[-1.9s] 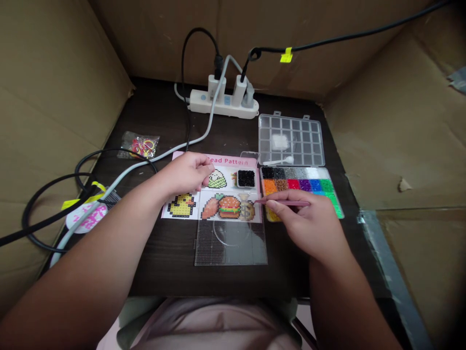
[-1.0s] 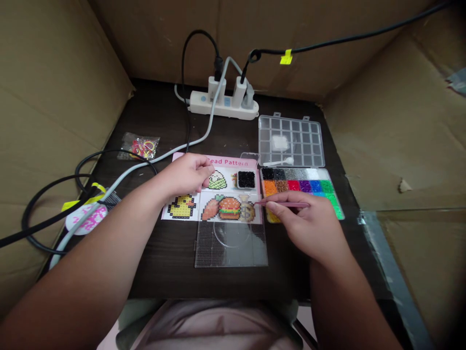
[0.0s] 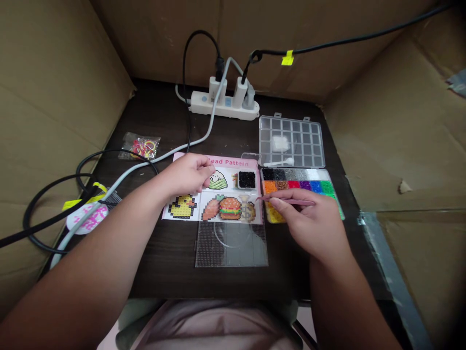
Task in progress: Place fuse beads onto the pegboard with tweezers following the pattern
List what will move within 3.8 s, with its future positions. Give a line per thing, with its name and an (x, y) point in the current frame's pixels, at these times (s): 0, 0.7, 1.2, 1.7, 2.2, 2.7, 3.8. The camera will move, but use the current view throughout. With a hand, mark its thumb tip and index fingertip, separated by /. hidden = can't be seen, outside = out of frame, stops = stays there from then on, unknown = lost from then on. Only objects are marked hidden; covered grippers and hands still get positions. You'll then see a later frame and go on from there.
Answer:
pink tweezers: (288, 201) (275, 188) (274, 188) (274, 188) (292, 189) (293, 192) (280, 192)
right hand: (272, 198)/(269, 198) (264, 185)/(260, 181) (261, 185)/(258, 182) (262, 184)/(259, 182) (273, 184)/(272, 182) (278, 188)/(278, 187) (268, 189)/(265, 187)

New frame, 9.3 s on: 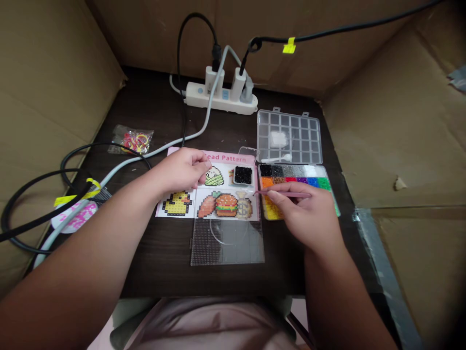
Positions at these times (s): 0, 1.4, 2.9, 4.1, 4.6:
pink tweezers: (284, 193) (288, 200) (283, 199) (274, 186) (275, 185)
right hand: (269, 190)/(268, 191) (273, 198)/(270, 198) (268, 199)/(264, 198) (262, 181)/(257, 178) (262, 180)/(258, 178)

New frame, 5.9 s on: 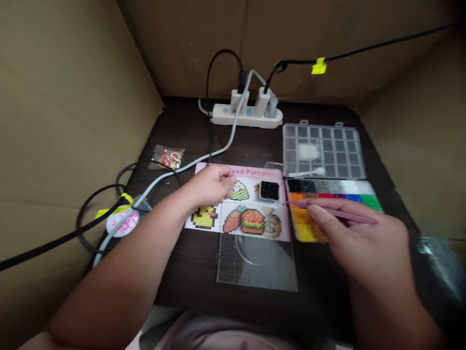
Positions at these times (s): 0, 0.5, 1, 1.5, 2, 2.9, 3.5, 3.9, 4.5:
pink tweezers: (330, 211) (332, 221) (324, 224) (318, 223) stops
right hand: (308, 205)/(307, 202) (310, 214)/(307, 214) (306, 221)/(300, 219) (301, 220)/(296, 219) (300, 220)/(296, 219) stops

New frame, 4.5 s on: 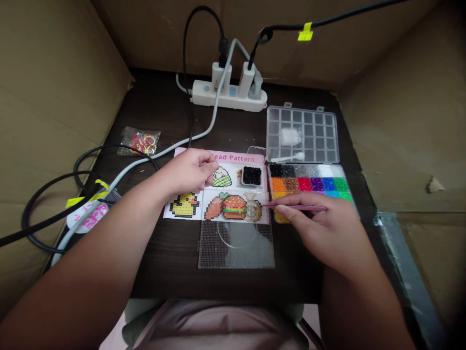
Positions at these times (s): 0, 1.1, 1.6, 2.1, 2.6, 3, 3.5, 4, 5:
pink tweezers: (294, 206) (305, 195) (294, 187) (295, 187) (291, 186) (291, 187) (282, 186) (282, 187) (283, 183)
right hand: (278, 205)/(273, 205) (287, 190)/(283, 185) (279, 182)/(278, 174) (279, 180)/(281, 174) (276, 181)/(274, 177) (276, 182)/(274, 179) (269, 182)/(265, 179) (268, 181)/(265, 180) (271, 178)/(268, 175)

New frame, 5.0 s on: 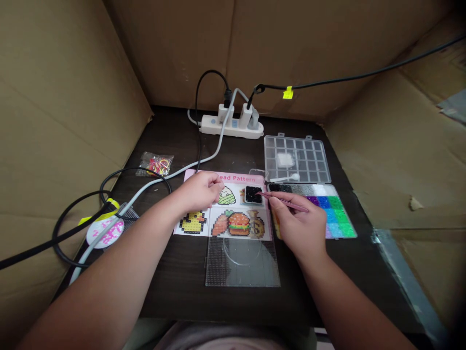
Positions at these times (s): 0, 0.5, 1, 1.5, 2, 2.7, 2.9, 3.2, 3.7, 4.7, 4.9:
pink tweezers: (282, 201) (282, 201) (283, 200) (281, 200) (281, 200) (283, 200) (293, 202) (300, 209) (299, 216) (294, 221) (291, 221)
right hand: (272, 197)/(268, 194) (270, 197)/(267, 194) (272, 196)/(269, 194) (270, 195)/(266, 193) (270, 196)/(266, 193) (272, 196)/(269, 194) (279, 198)/(276, 195) (286, 205)/(284, 202) (283, 213)/(284, 212) (277, 221)/(274, 220) (277, 221)/(273, 220)

